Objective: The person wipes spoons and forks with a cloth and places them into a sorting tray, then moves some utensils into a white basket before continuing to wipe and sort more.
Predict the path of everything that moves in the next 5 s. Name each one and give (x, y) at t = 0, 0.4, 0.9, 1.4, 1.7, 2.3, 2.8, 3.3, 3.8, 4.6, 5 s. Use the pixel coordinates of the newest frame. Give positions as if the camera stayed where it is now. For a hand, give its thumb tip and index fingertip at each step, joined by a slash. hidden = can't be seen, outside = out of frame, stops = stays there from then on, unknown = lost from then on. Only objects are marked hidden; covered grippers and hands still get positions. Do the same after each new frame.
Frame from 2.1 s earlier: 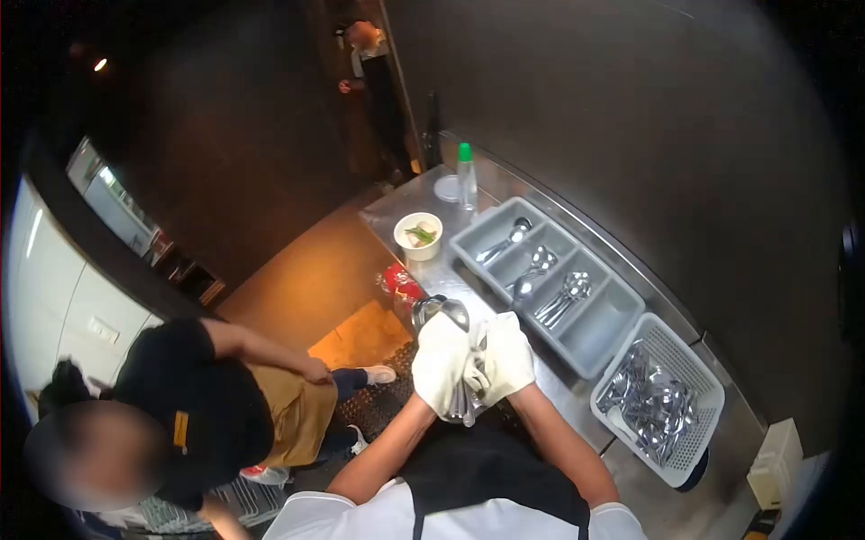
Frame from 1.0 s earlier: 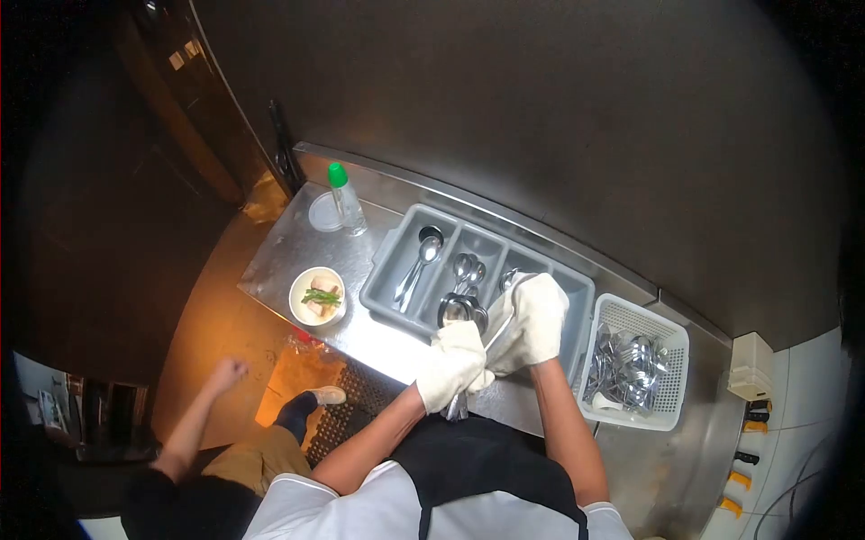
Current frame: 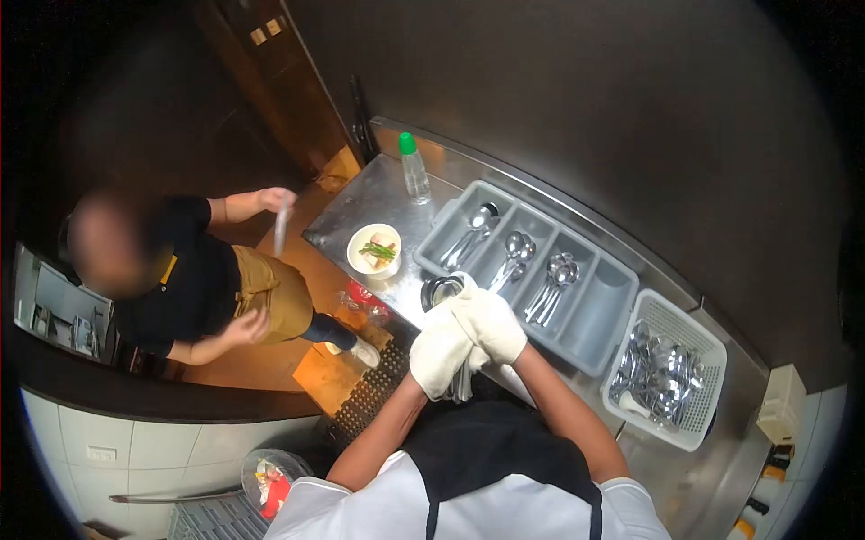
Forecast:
white cloth: (466, 335) (530, 377) (554, 403) (518, 387) (500, 386) (486, 381) (516, 396) (551, 411) (524, 384) (512, 366) (507, 379)
bunch of metal spoons: (449, 321) (511, 360) (533, 391) (494, 381) (482, 364) (471, 352) (485, 355) (530, 358) (522, 358) (507, 348) (511, 356)
left hand: (471, 327)/(474, 320) (517, 374)/(515, 374) (545, 420)/(541, 424) (507, 391)/(504, 386) (495, 389)/(494, 387) (484, 373)/(481, 374) (495, 373)/(493, 371) (534, 375)/(532, 376) (529, 392)/(522, 391) (519, 356)/(515, 371) (508, 370)/(495, 371)
right hand: (462, 305)/(457, 303) (543, 349)/(537, 342) (595, 344)/(584, 355) (526, 355)/(532, 351) (519, 347)/(522, 350) (491, 368)/(497, 362) (550, 399)/(551, 393) (577, 422)/(592, 399) (584, 350)/(585, 336) (552, 318)/(541, 320) (557, 342)/(558, 331)

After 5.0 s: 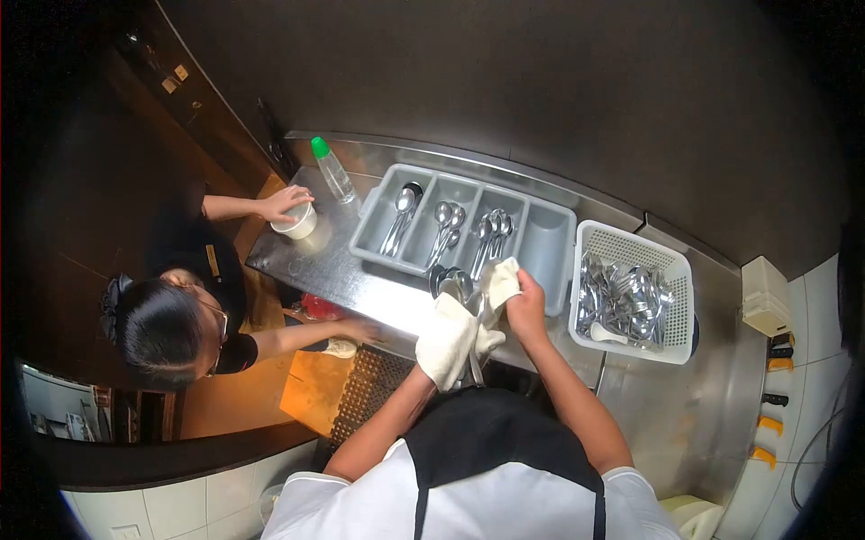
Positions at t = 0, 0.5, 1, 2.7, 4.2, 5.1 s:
white cloth: (459, 329) (461, 332) (450, 333) (396, 360) (303, 364) (292, 340)
bunch of metal spoons: (456, 305) (459, 305) (440, 305) (380, 325) (297, 322) (254, 318)
left hand: (457, 320)/(443, 323) (486, 331)/(462, 319) (453, 329)/(443, 325) (417, 341)/(409, 342) (311, 335)/(318, 335) (255, 320)/(258, 309)
right hand: (498, 282)/(497, 273) (491, 292)/(492, 278) (497, 252)/(490, 246) (414, 304)/(408, 304) (430, 201)/(444, 204) (440, 286)/(448, 275)

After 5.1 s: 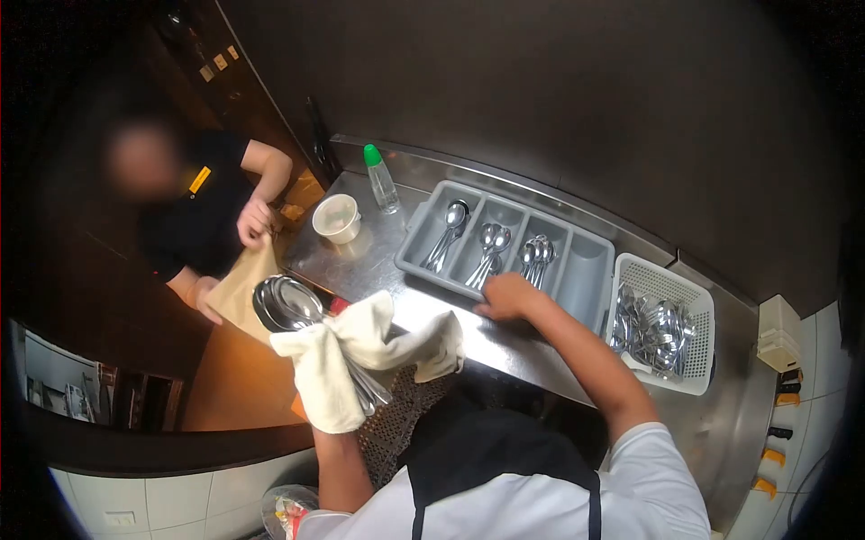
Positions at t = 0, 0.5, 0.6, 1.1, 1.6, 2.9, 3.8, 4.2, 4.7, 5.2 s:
white cloth: (354, 356) (355, 381) (361, 370) (341, 291) (404, 293) (522, 363) (500, 345) (504, 348) (460, 340) (488, 348)
bunch of metal spoons: (314, 331) (335, 336) (343, 329) (273, 260) (364, 235) (519, 334) (505, 312) (506, 319) (450, 315) (484, 314)
left hand: (315, 333)/(317, 321) (354, 347)/(362, 340) (357, 339)/(361, 335) (280, 263)/(277, 242) (375, 246)/(382, 239) (541, 368)/(533, 369) (505, 346)/(499, 339) (506, 355)/(503, 349) (452, 345)/(449, 352) (497, 344)/(495, 354)
right hand: (488, 308)/(496, 298) (484, 279)/(491, 273) (463, 289)/(470, 275) (472, 400)/(481, 387) (552, 385)/(535, 379) (537, 298)/(525, 303) (549, 306)/(549, 292) (549, 287)/(543, 274) (481, 283)/(470, 282) (516, 308)/(502, 300)

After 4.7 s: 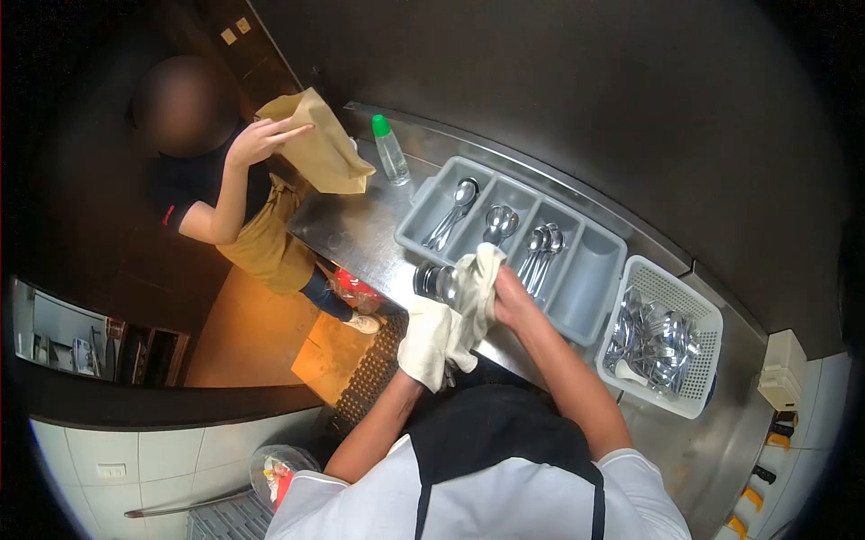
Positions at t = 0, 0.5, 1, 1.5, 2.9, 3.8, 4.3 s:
white cloth: (446, 324) (474, 336) (486, 334) (481, 338) (477, 335) (408, 322) (424, 326)
bunch of metal spoons: (438, 297) (474, 300) (492, 297) (478, 295) (482, 305) (395, 295) (441, 298)
left hand: (436, 328)/(432, 335) (484, 333)/(481, 343) (499, 325)/(501, 331) (498, 322)/(498, 332) (498, 345)/(473, 339) (398, 282)/(411, 285) (437, 323)/(431, 325)
right hand: (476, 267)/(464, 265) (510, 298)/(496, 288) (520, 294)/(511, 292) (509, 304)/(500, 294) (519, 274)/(516, 272) (429, 258)/(423, 260) (458, 252)/(450, 253)

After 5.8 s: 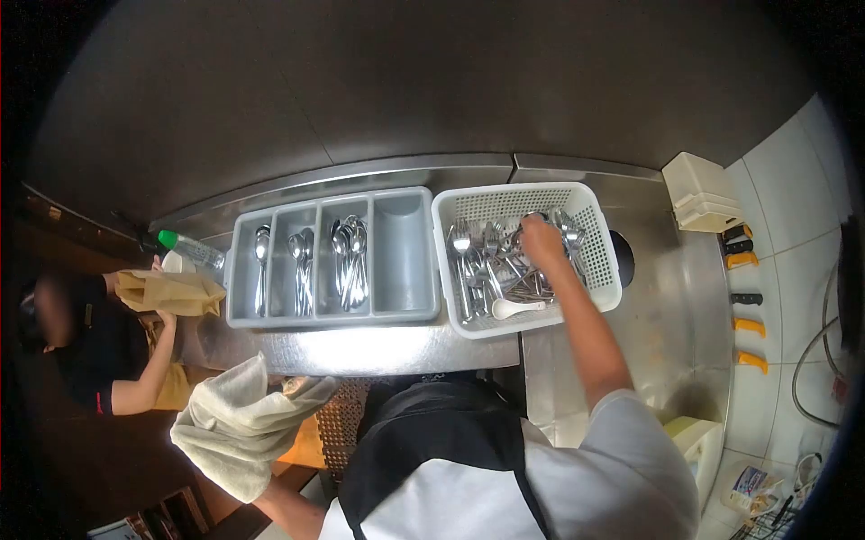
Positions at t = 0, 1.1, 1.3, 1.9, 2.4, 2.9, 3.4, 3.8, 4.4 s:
white cloth: (243, 425) (450, 338) (450, 348) (460, 315) (437, 339) (445, 326) (454, 332) (446, 339) (456, 314)
bunch of metal spoons: hidden (455, 286) (460, 303) (449, 270) (432, 291) (436, 285) (459, 298) (450, 305) (457, 288)
left hand: (204, 422)/(188, 412) (463, 293)/(475, 306) (465, 303)/(479, 320) (451, 274)/(471, 284) (451, 316)/(452, 320) (448, 283)/(461, 300) (475, 311)/(472, 315) (459, 319)/(458, 331) (458, 281)/(478, 293)
right hand: (521, 238)/(520, 228) (531, 252)/(540, 257) (536, 257)/(542, 258) (499, 262)/(501, 259) (538, 226)/(541, 218) (576, 194)/(568, 191) (541, 228)/(546, 200) (551, 225)/(552, 214) (564, 193)/(556, 181)

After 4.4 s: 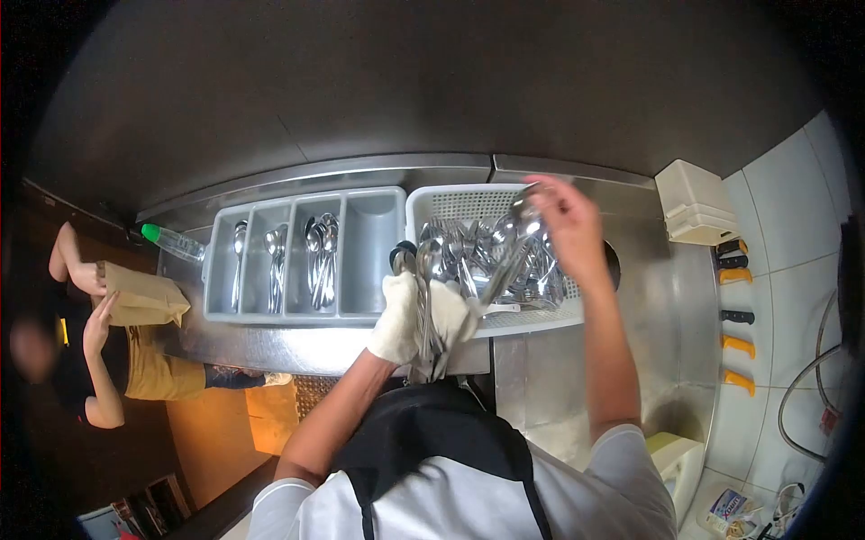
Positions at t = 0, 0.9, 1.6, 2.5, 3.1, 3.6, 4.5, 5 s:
white cloth: (419, 321) (392, 338) (398, 348) (359, 366) (399, 345) (402, 364) (380, 363) (380, 362)
bunch of metal spoons: (422, 294) (402, 300) (406, 313) (363, 324) (406, 319) (405, 324) (380, 324) (379, 326)
left hand: (422, 287)/(444, 300) (409, 307)/(422, 314) (425, 326)/(421, 337) (375, 343)/(378, 355) (409, 320)/(426, 326) (434, 344)/(438, 332) (397, 333)/(393, 353) (397, 331)/(400, 347)
right hand: (534, 200)/(526, 187) (550, 199)/(561, 186) (522, 279)/(534, 276) (546, 267)/(551, 262) (528, 290)/(528, 284) (419, 286)/(417, 267) (545, 240)/(554, 234) (566, 215)/(573, 211)

